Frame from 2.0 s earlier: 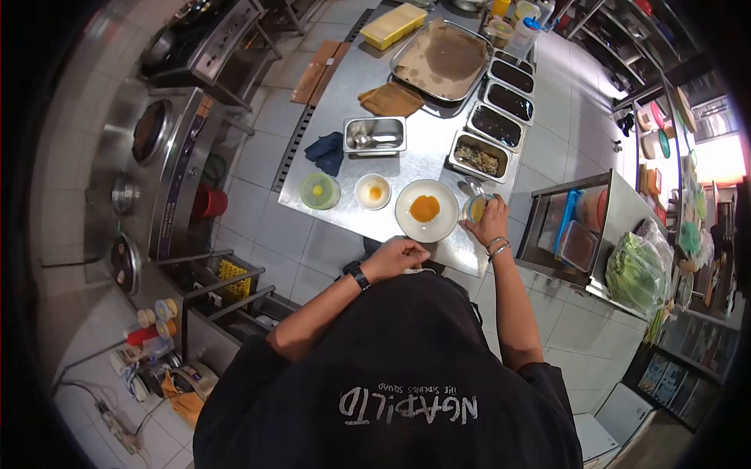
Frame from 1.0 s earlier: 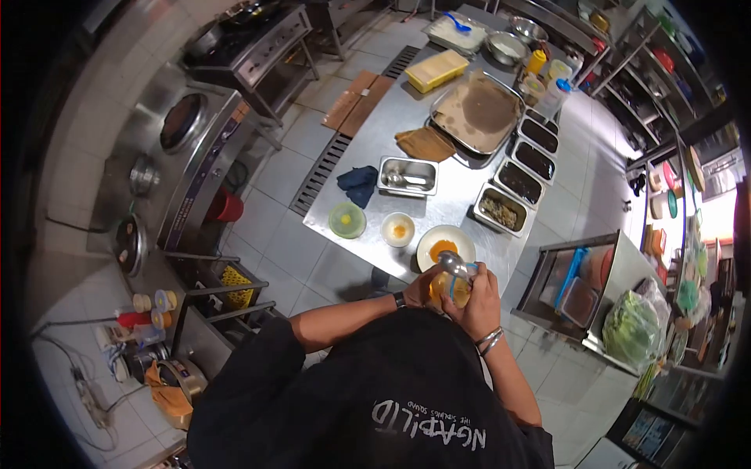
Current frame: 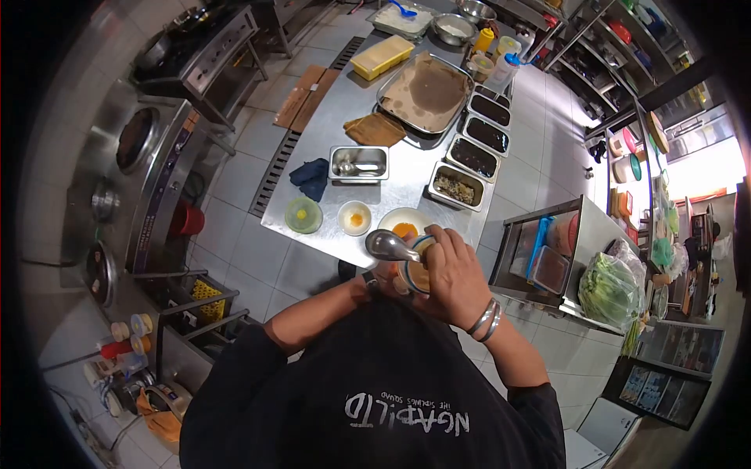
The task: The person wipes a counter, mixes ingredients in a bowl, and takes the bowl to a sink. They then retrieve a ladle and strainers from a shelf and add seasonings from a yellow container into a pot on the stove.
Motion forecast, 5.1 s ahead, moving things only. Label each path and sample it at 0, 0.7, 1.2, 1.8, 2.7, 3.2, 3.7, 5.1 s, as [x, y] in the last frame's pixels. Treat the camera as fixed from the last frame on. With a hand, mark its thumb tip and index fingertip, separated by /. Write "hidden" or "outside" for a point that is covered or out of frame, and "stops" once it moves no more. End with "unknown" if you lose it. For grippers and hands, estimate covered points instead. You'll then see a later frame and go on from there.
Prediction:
clear plastic tub of yellow sauce: [419, 267] [386, 254] [392, 262] [385, 254] [365, 254] [376, 254] [391, 268] [431, 219]
round blue-rimmed lid: [420, 264] [449, 244] stops
metal spoon: [391, 246] [461, 210] [403, 259] [405, 250] [423, 229] [395, 250] [406, 266] [435, 223]
left hand: [414, 243]/[437, 244] [364, 226]/[401, 236] [372, 232]/[401, 243] [363, 226]/[395, 235] [345, 231]/[375, 239] [359, 229]/[387, 240] [384, 234]/[410, 251] [370, 255]/[373, 262]
right hand: [424, 287]/[436, 250] [463, 225]/[469, 236] [423, 257]/[430, 264] [433, 253]/[436, 258] [438, 243]/[444, 246] [420, 257]/[426, 259] [423, 264]/[431, 268] [448, 224]/[452, 233]

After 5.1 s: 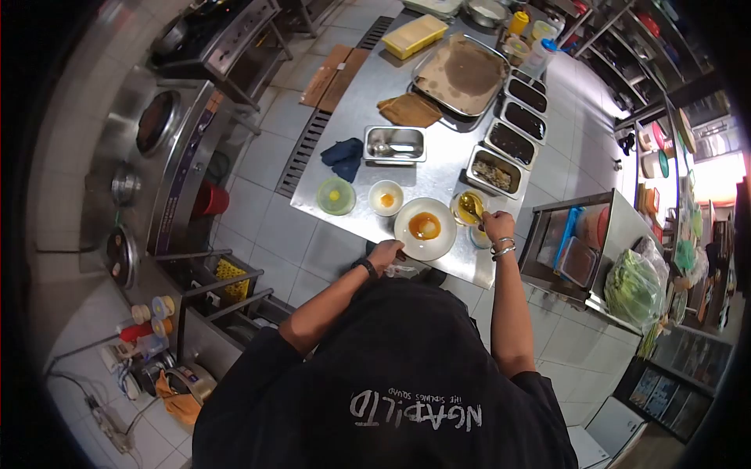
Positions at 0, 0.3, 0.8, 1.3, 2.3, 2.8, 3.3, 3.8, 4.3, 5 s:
small white bowl: [386, 197] [386, 197] [386, 197] [386, 199] [433, 222] [460, 235] [420, 213] [346, 236] [328, 241] [580, 266]
dark blue cloth: [343, 157] [343, 157] [343, 157] [343, 157] [343, 157] [343, 157] [343, 157] [339, 157] [330, 118] [574, 353]
left hand: [405, 239]/[406, 246] [384, 225]/[386, 243] [377, 206]/[391, 214] [381, 205]/[375, 198] [430, 240]/[423, 210] [447, 252]/[451, 236] [417, 216]/[408, 208] [340, 243]/[339, 230] [318, 247]/[325, 236] [580, 268]/[572, 254]
right hand: [485, 210]/[488, 220] [482, 213]/[487, 218] [386, 240]/[379, 224] [450, 270]/[453, 262] [492, 276]/[495, 268] [505, 279]/[506, 272] [515, 264]/[518, 253] [352, 153]/[343, 144] [358, 114]/[355, 108] [586, 349]/[582, 351]

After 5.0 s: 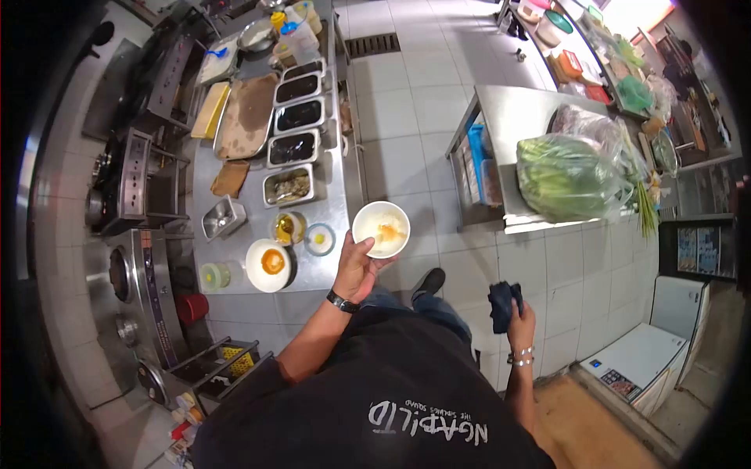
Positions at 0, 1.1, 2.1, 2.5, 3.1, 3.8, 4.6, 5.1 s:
small white bowl: [380, 229] [355, 34] outside outside outside outside stops
dark blue cloth: [505, 305] [505, 93] hidden hidden hidden hidden hidden hidden
left hand: [369, 235]/[368, 220] [348, 37]/[346, 40] outside outside outside outside outside outside
right hand: [513, 297]/[512, 299] [499, 61]/[499, 68] outside outside outside outside outside outside

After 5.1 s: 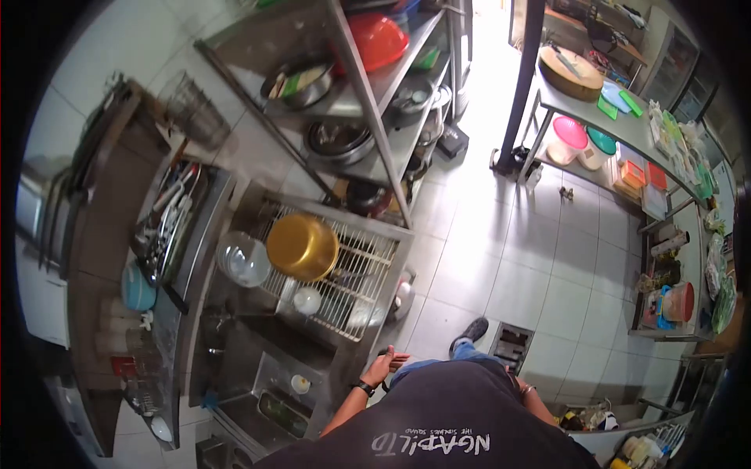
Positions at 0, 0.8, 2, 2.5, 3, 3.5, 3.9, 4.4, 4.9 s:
steel ladle and wok spatula: hidden hidden hidden hidden outside [440, 16] [456, 26] [460, 25] [462, 25]
dark wooden-handled utensil: hidden hidden hidden hidden hidden hidden hidden outside [380, 7]
left hand: [391, 344]/[410, 352] [349, 20]/[317, 23] [454, 201]/[449, 210] [458, 140]/[461, 156] [448, 8]/[436, 23] [442, 9]/[433, 13] [450, 20]/[452, 24] stops
right hand: [509, 361]/[494, 371] [548, 294]/[545, 296] outside outside outside [462, 30]/[454, 32] outside outside [393, 15]/[388, 7]

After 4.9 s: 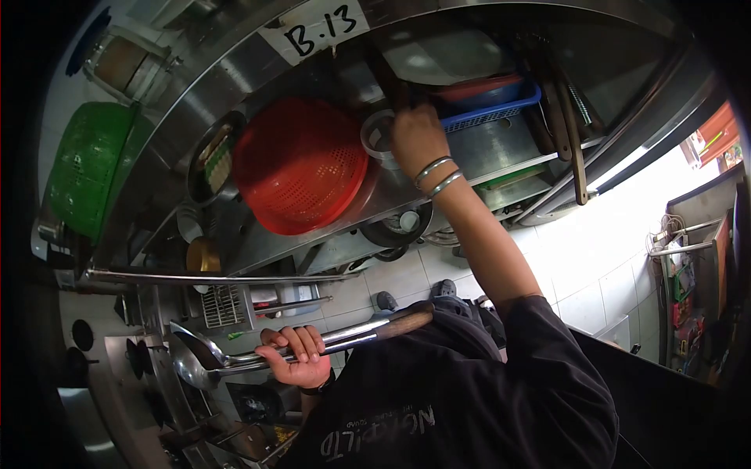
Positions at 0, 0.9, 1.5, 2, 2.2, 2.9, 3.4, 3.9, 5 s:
steel ladle and wok spatula: [290, 351] [298, 349] [296, 347] [295, 345] [289, 351] [270, 362] [270, 372] [250, 400] [169, 388]
dark wooden-handled utensil: [388, 82] [401, 101] [401, 101] [401, 101] [401, 101] hidden hidden hidden hidden
large wood-handled mesh strainer: [567, 123] [570, 115] [572, 111] [573, 95] [558, 112] [516, 132] [232, 311] [219, 404] [169, 410]
wood-handled wire spider skimmer: hidden hidden hidden [577, 62] [564, 63] [516, 109] [219, 288] [190, 386] [141, 364]
fine-mesh steel sieve: hidden hidden hidden hidden hidden hidden [235, 308] [203, 391] [154, 389]
left hand: [256, 348]/[284, 340] [258, 347]/[286, 340] [258, 346]/[283, 338] [259, 344]/[283, 338] [256, 348]/[278, 342] [261, 354]/[272, 348] [268, 355]/[273, 342] [245, 386]/[248, 376] [165, 368]/[165, 373]
right hand: [388, 123]/[403, 91] [544, 99]/[561, 79] [557, 90]/[568, 80] [567, 91]/[587, 80] [546, 133]/[569, 126] [481, 276]/[486, 262] [318, 313]/[305, 304] [250, 365]/[254, 374] [172, 359]/[170, 354]

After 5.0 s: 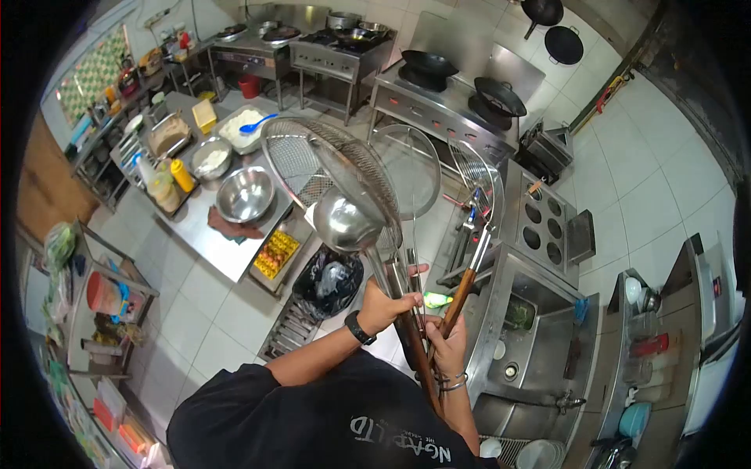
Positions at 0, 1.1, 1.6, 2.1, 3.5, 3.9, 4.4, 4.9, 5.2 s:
steel ladle and wok spatula: [373, 256] [406, 186] [434, 215] [428, 158] [373, 47] [358, 41] [320, 32] [325, 23] [328, 20]
large wood-handled mesh strainer: [334, 188] [373, 131] [398, 171] [399, 119] [352, 29] [336, 29] [294, 23] [302, 11] [310, 6]
wood-handled wire spider skimmer: [475, 182] [445, 106] [534, 159] [570, 218] [412, 27] [371, 19] [324, 10] [341, 7] [345, 4]
fine-mesh steel sieve: [402, 172] [407, 121] [496, 131] [551, 187] [408, 29] [378, 21] [343, 14] [310, 10] [316, 6]
left hand: [419, 294]/[414, 270] [455, 218]/[441, 199] [475, 232]/[461, 216] [455, 172]/[444, 163] [394, 50]/[390, 54] [381, 42]/[376, 49] [341, 30]/[332, 36] [341, 23]/[328, 28] [343, 20]/[332, 24]
right hand: [429, 322]/[445, 306] [462, 230]/[469, 212] [492, 226]/[499, 219] [515, 226]/[527, 232] [425, 81]/[428, 79] [398, 59]/[397, 61] [356, 44]/[356, 44] [353, 37]/[353, 38] [352, 33]/[352, 32]

